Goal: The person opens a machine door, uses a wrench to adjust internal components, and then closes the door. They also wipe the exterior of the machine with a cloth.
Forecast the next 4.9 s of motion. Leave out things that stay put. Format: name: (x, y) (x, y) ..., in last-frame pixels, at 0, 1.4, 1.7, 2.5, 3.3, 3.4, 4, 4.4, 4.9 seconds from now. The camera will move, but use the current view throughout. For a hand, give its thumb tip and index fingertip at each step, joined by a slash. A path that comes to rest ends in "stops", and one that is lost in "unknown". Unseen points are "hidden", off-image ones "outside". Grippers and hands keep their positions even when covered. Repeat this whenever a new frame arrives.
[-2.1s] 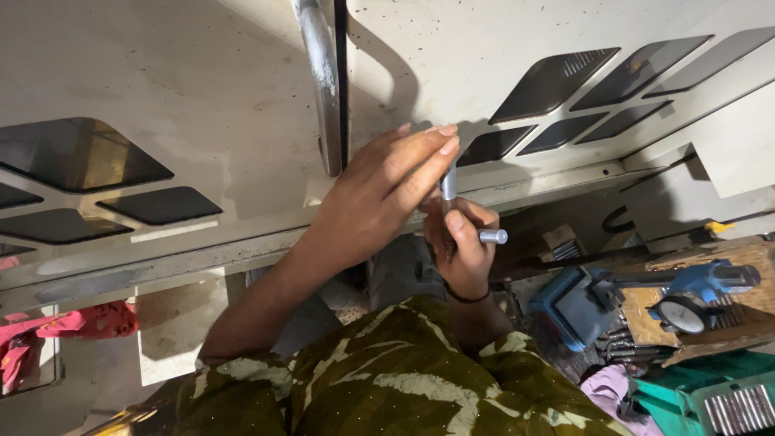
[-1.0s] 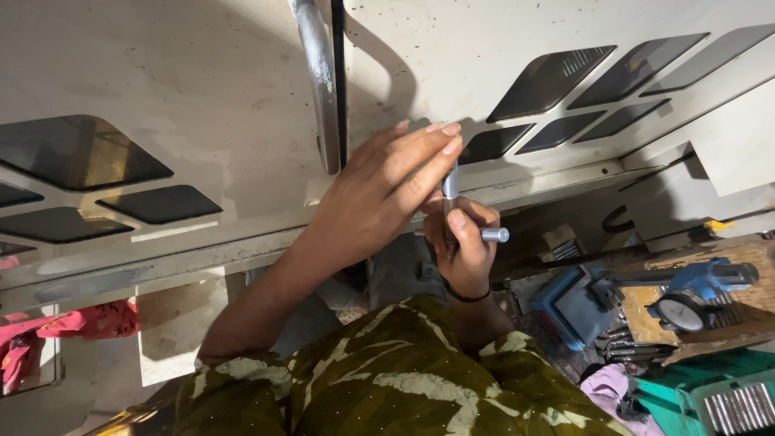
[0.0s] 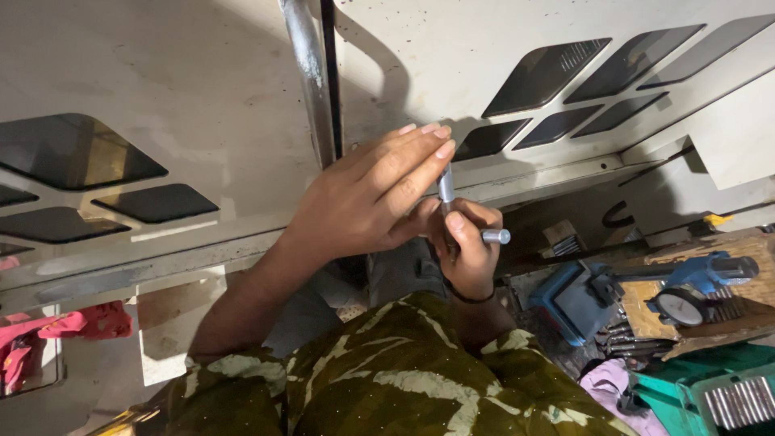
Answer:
steel rod with polished end: (447, 207) (448, 210) (449, 211) (451, 211) (457, 205) (455, 205) (453, 215) (471, 235) (465, 275)
steel rod with polished end: (472, 235) (472, 240) (472, 241) (474, 240) (467, 239) (466, 238) (458, 248) (492, 265) (501, 299)
left hand: (445, 198)/(449, 146) (447, 195)/(451, 148) (447, 194)/(451, 147) (439, 191)/(451, 150) (449, 211)/(455, 193) (444, 208)/(450, 197) (438, 196)/(455, 200) (462, 235)/(482, 234) (456, 265)/(470, 273)
right hand: (457, 216)/(444, 241) (456, 218)/(433, 234) (457, 217)/(435, 231) (462, 222)/(448, 250) (478, 215)/(447, 222) (478, 214)/(443, 220) (474, 218)/(438, 240) (482, 244)/(473, 265) (487, 296)/(491, 289)

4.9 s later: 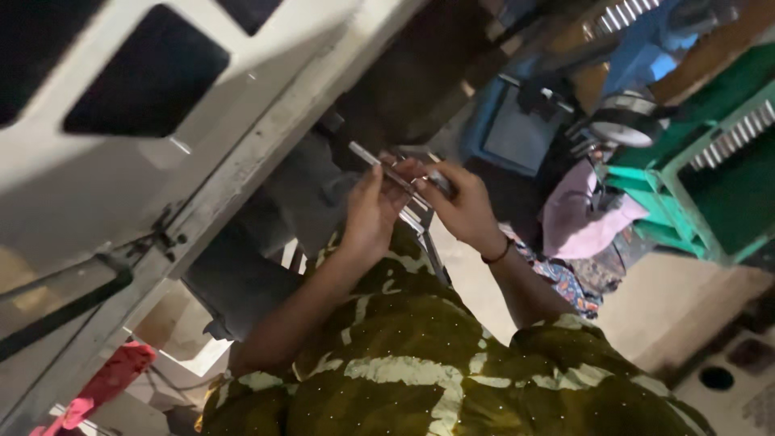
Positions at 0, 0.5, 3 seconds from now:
steel rod with polished end: (390, 172) (409, 189) (409, 183)
steel rod with polished end: (437, 182) (441, 164) hidden
left hand: (375, 165)/(396, 164) (402, 175)/(418, 176) (408, 170)/(420, 171)
right hand: (421, 186)/(424, 174) (439, 173)/(440, 152) unknown

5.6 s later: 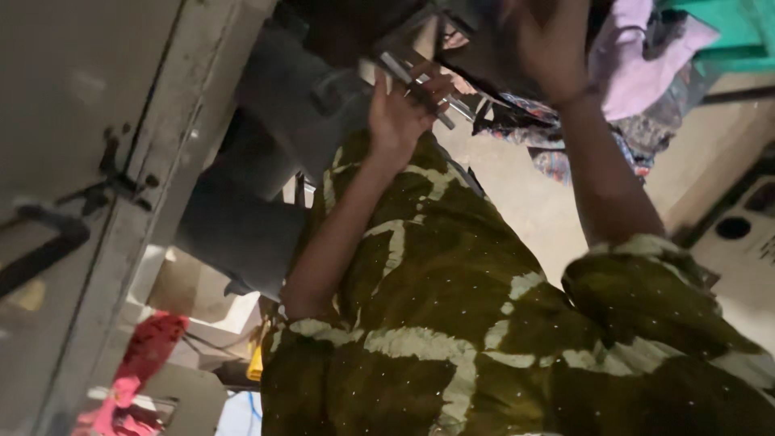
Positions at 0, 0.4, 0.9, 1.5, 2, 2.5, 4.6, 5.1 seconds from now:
steel rod with polished end: (418, 91) (400, 80) (418, 95) (409, 98) (413, 95) (415, 97) (422, 88) (422, 91)
steel rod with polished end: hidden (413, 75) (423, 68) outside outside outside hidden hidden
left hand: (378, 67)/(430, 65) (390, 66)/(428, 48) (409, 62)/(433, 59) (402, 71)/(426, 49) (405, 65)/(430, 45) (407, 67)/(432, 48) (404, 62)/(435, 50) (410, 69)/(433, 55)
right hand: (511, 3)/outside (422, 114)/(421, 100) (423, 80)/(432, 65) outside outside outside outside outside

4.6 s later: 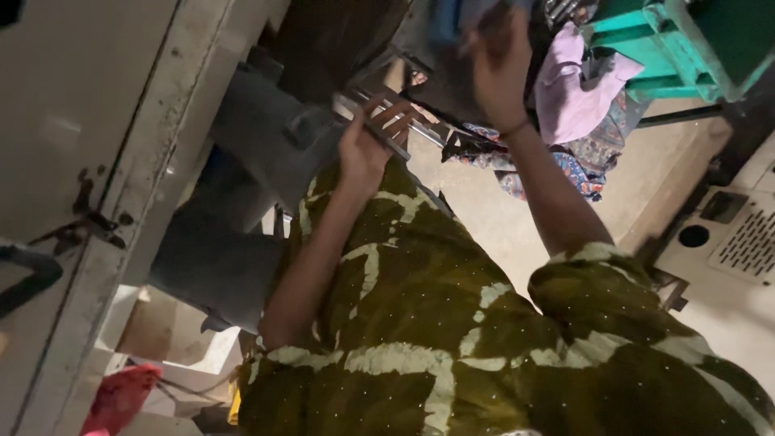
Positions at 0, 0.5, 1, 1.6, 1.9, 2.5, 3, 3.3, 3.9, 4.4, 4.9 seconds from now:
steel rod with polished end: (375, 130) (376, 132) (382, 131) (362, 135) (351, 151) (358, 159) (349, 163) (359, 161) (356, 162) (337, 152) (339, 145)
steel rod with polished end: hidden hidden hidden (388, 155) (416, 143) (423, 139) (403, 159) (393, 154) (409, 168) (406, 141) (392, 136)
flat metal snap gauge: hidden hidden hidden (370, 125) (368, 137) (366, 144) (363, 152) (369, 151) (378, 159) (345, 141) (350, 134)
left hand: (357, 108)/(384, 96) (363, 114)/(383, 101) (371, 113)/(392, 102) (341, 110)/(379, 107) (329, 126)/(367, 129) (334, 126)/(365, 142) (329, 130)/(362, 141) (346, 129)/(371, 140) (348, 134)/(371, 142) (310, 132)/(348, 130) (309, 125)/(350, 119)
right hand: (481, 41)/(493, 24) outside unknown

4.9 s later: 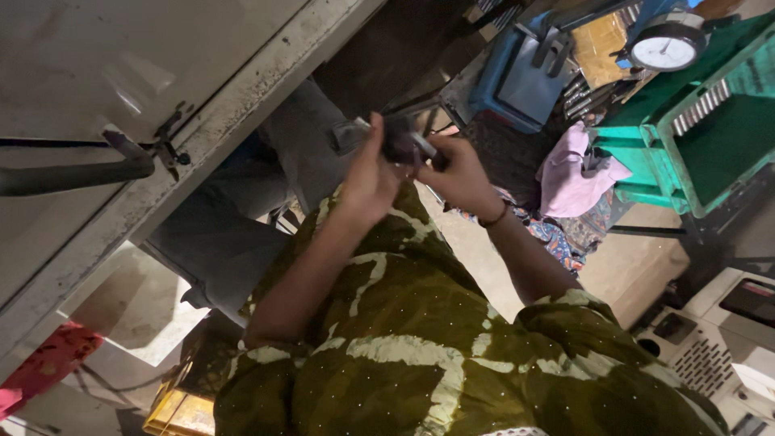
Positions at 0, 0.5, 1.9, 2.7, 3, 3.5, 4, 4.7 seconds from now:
steel rod with polished end: (387, 145) (447, 138) (450, 161) (440, 162) (443, 162) (439, 158) (481, 128) (515, 105)
steel rod with polished end: (432, 153) (491, 132) (474, 146) (456, 148) (455, 149) (458, 149) (489, 129) (522, 106)
flat metal snap gauge: (400, 139) (396, 140) (422, 139) (422, 152) (424, 150) (426, 144) (421, 132) (436, 122)
left hand: (370, 121)/(402, 128) (371, 113)/(407, 122) (405, 114)/(428, 129) (414, 121)/(432, 144) (416, 121)/(432, 138) (418, 115)/(432, 133) (400, 106)/(418, 118) (404, 114)/(408, 100)
right hand: (413, 171)/(413, 156) (438, 147)/(445, 132) (454, 164)/(450, 152) (444, 163)/(443, 167) (443, 160)/(439, 164) (426, 167)/(429, 165) (448, 134)/(451, 143) (494, 107)/(495, 108)

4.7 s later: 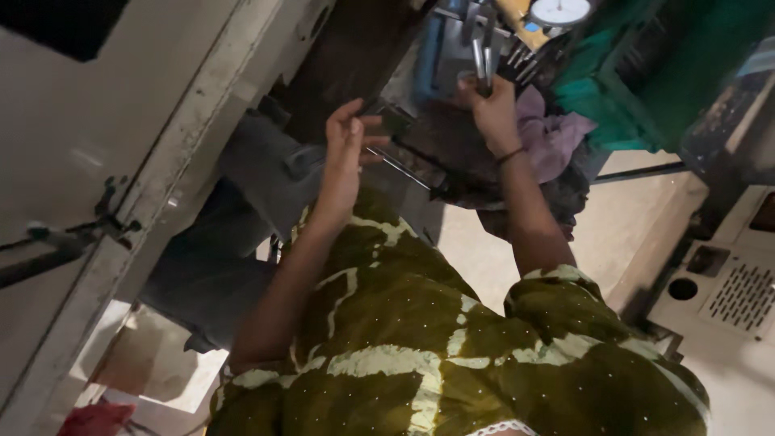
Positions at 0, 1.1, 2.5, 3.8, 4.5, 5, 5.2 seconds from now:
steel rod with polished end: (482, 78) (468, 11) (455, 31) (381, 177) (366, 171) (365, 173) (372, 175)
steel rod with polished end: (489, 78) (478, 9) (468, 27) (399, 165) (391, 162) stops
flat metal snap gauge: (389, 121) (398, 123) (394, 123) (364, 138) (355, 150) stops
left hand: (350, 122)/(357, 104) (352, 118)/(378, 116) (350, 118)/(380, 119) (326, 127)/(347, 110) (332, 131)/(367, 140) (337, 133)/(363, 139) (340, 135)/(365, 144)
right hand: (460, 86)/(463, 85) (460, 11)/(484, 17) (442, 33)/(470, 8) (375, 191)/(381, 158) (377, 179)/(375, 170) stops

